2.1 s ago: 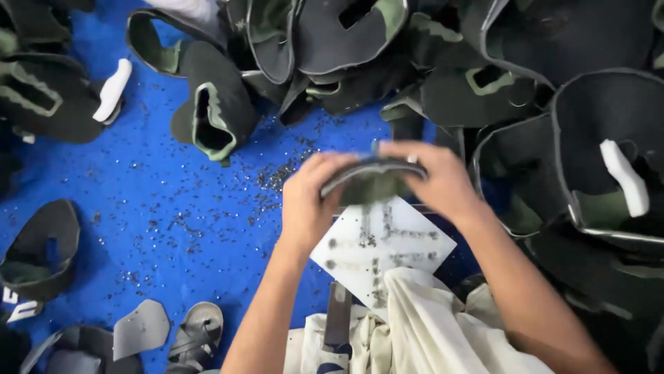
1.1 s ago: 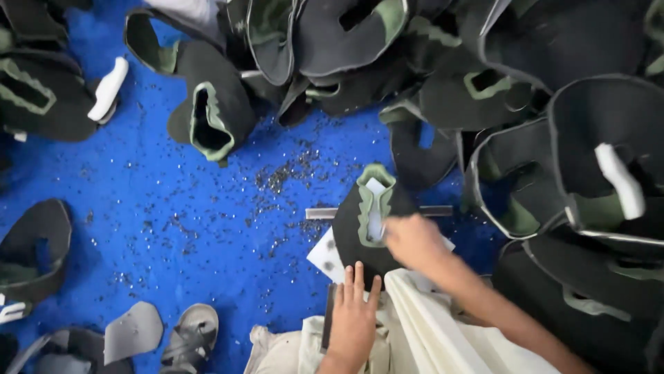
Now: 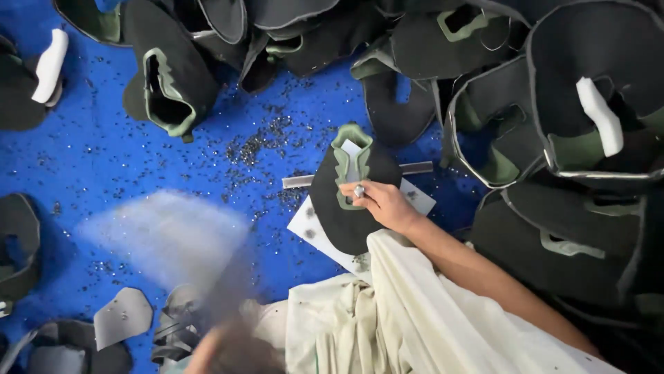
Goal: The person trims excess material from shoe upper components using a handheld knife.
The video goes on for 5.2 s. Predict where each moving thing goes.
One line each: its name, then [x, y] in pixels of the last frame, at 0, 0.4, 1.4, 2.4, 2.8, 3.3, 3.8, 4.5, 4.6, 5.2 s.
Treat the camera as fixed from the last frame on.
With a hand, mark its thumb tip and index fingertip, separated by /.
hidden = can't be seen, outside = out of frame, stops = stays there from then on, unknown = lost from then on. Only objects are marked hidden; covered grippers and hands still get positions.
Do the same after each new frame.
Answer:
flat metal striking bar with wrapped handle: [197, 270] [328, 250] [245, 258] [325, 222] [287, 242] [324, 228] [263, 286] [283, 265] [154, 343] [248, 268]
small metal hole punch: [359, 192] [382, 166] [365, 161] [356, 169] [362, 140] [370, 144] [337, 179] [340, 169] [340, 167] [342, 158]
left hand: [297, 350]/[258, 310] [348, 301]/[328, 287] [336, 311]/[300, 299] [354, 269]/[327, 251] [330, 294]/[304, 291] [343, 271]/[323, 255] [314, 323]/[286, 319] [327, 308]/[300, 306] [309, 331]/[282, 334] [317, 305]/[286, 304]
right hand: [357, 200]/[347, 188] [371, 175]/[365, 177] [361, 162]/[357, 165] [354, 168]/[347, 162] [359, 134]/[354, 142] [369, 138]/[363, 141] [334, 187]/[332, 192] [335, 169]/[333, 172] [334, 177]/[331, 178] [338, 159]/[337, 161]

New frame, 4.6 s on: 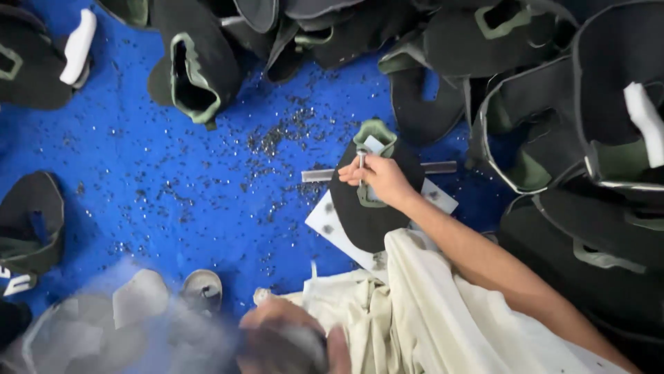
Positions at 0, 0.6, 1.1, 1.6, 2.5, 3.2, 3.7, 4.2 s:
flat metal striking bar with wrapped handle: [187, 332] [279, 264] [332, 240] [344, 203] [327, 292] [333, 283] stops
small metal hole punch: [361, 164] [364, 155] [376, 142] [401, 134] [446, 120] [435, 151] [405, 179] [421, 81]
black shoe upper with green trim: [197, 58] [197, 58] [197, 58] [197, 58] [197, 58] [197, 58] [350, 198] [369, 86]
left hand: [327, 328]/[300, 329] [337, 302]/[306, 300] [351, 281]/[330, 277] [349, 258]/[332, 248] [342, 295]/[315, 274] [230, 107]/[193, 94] [335, 263]/[327, 240] [332, 122]/[341, 95]
right hand: [355, 174]/[351, 174] [360, 156]/[359, 158] [365, 147]/[358, 151] [359, 160]/[354, 154] [444, 114]/[434, 116] [426, 148]/[420, 141] [379, 196]/[372, 192] [403, 95]/[389, 66]

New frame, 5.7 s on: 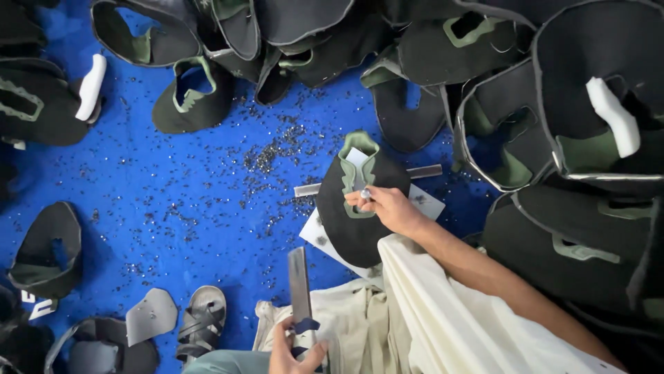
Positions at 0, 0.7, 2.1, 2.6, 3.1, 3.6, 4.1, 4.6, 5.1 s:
flat metal striking bar with wrapped handle: [302, 301] [337, 258] [347, 240] [305, 282] [295, 252] [341, 236] [203, 323] [327, 257] [311, 300]
small metal hole punch: [365, 196] [386, 175] [371, 187] [368, 166] [370, 149] [378, 149] [349, 186] [359, 184] [347, 199]
left hand: [321, 344]/[297, 319] [354, 301]/[334, 293] [360, 283]/[342, 274] [323, 320]/[304, 307] [337, 294]/[310, 289] [355, 271]/[336, 265] [312, 344]/[284, 341] [346, 304]/[323, 299] [324, 304]/[319, 299]
right hand: [365, 202]/[358, 199] [376, 183]/[370, 184] [365, 181]/[358, 179] [364, 168]/[358, 169] [368, 144]/[363, 151] [377, 146]/[370, 148] [345, 198]/[340, 199] [351, 189]/[347, 191] [345, 200]/[336, 196]

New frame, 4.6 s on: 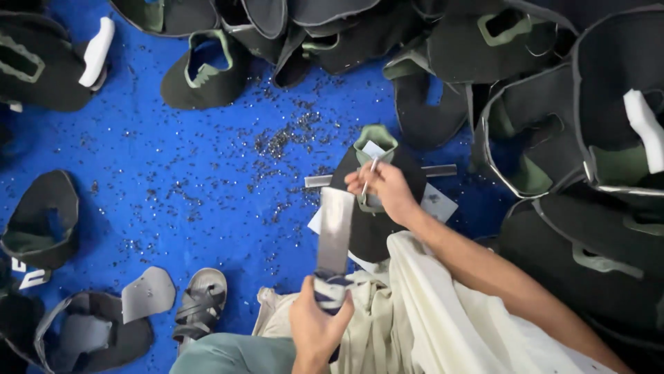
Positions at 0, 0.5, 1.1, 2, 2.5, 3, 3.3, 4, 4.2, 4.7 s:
flat metal striking bar with wrapped handle: [333, 247] [313, 289] [300, 266] [341, 228] [288, 251] [316, 270] [326, 277] stops
small metal hole punch: [369, 176] [357, 190] [362, 167] [370, 157] [368, 140] [429, 135] [431, 157] [414, 173] [411, 177] [404, 186]
black shoe upper with green trim: [205, 73] [205, 73] [205, 73] [205, 73] [205, 73] [205, 73] [205, 73] [234, 133] [338, 181] [373, 139]
left hand: [350, 295]/[327, 289] [327, 294]/[322, 288] [324, 310]/[298, 297] [353, 259]/[332, 248] [305, 318]/[307, 295] unknown
right hand: [361, 180]/[356, 182] [355, 190]/[346, 186] [357, 174]/[351, 172] [361, 153]/[356, 155] [362, 145]/[356, 142] [432, 130]/[420, 130] [425, 165]/[416, 157] [404, 174]/[391, 176] [386, 183]/[362, 195] [399, 150]/[388, 122]

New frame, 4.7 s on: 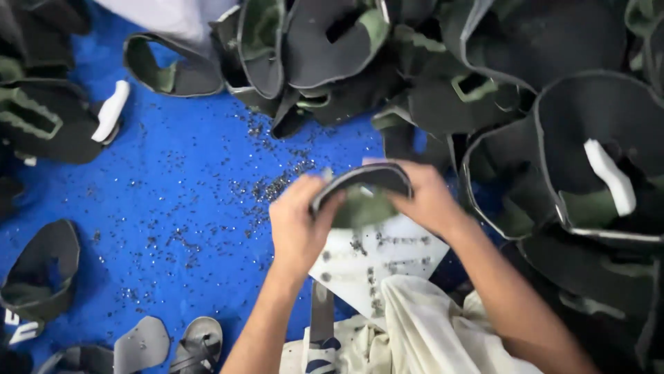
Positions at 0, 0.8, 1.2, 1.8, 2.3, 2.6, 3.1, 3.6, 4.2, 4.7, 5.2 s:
flat metal striking bar with wrapped handle: [322, 324] [322, 324] [324, 325] [253, 308] [331, 304] [300, 357] [307, 290] [351, 282] [355, 269] [303, 303] [294, 302]
small metal hole punch: [396, 233] [385, 247] [376, 222] [372, 239] [395, 208] [376, 220] [374, 204] [382, 210] [375, 212] [374, 195] [360, 210]
black shoe upper with green trim: [361, 195] [366, 240] stops
left hand: [341, 203]/[336, 191] [369, 310]/[375, 281] [345, 370]/[307, 327] outside/[253, 334] [355, 353]/[333, 340] outside/[278, 371] [344, 344]/[316, 334] [367, 327]/[346, 313] [365, 311]/[347, 300] [360, 342]/[327, 327] [332, 349]/[312, 341]
right hand: [387, 202]/[375, 177] [388, 249]/[381, 236] [371, 229]/[370, 230] [373, 241]/[358, 230] [381, 218]/[376, 221] [372, 228]/[367, 229] [374, 200]/[369, 205] [379, 214]/[374, 216] [372, 204]/[366, 203] [369, 200]/[364, 196] [360, 204]/[358, 209]

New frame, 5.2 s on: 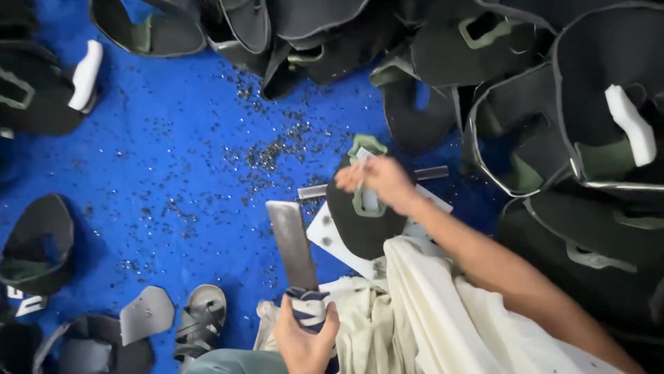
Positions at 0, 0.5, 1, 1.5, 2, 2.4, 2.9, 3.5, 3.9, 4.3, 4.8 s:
flat metal striking bar with wrapped handle: [296, 265] [313, 331] [299, 305] [223, 272] [312, 248] [342, 209] [297, 249] [326, 291] stops
small metal hole punch: [362, 171] [354, 204] [356, 178] [360, 164] [370, 151] [368, 151] [365, 150] [423, 153] [442, 145] hidden hidden
black shoe upper with green trim: [316, 16] [316, 16] [316, 16] [316, 16] [316, 16] [316, 16] [316, 16] [316, 16] [316, 16] [409, 58] [365, 190]
left hand: [335, 309]/[315, 302] [334, 328]/[331, 318] [273, 359]/[271, 356] [317, 319]/[287, 302] [342, 288]/[320, 284] [349, 262]/[330, 251] [330, 308]/[293, 290] [336, 249]/[304, 232] [364, 61]/[343, 22] [346, 141]/[329, 84] [335, 202]/[332, 175]
right hand: [362, 166]/[360, 171] [349, 207]/[341, 200] [353, 188]/[346, 189] [357, 162]/[353, 167] [362, 153]/[354, 157] [355, 170]/[347, 165] [358, 155]/[352, 154] [416, 165]/[407, 155] [430, 153]/[421, 144] [436, 137]/[460, 101] [387, 182]/[383, 157]

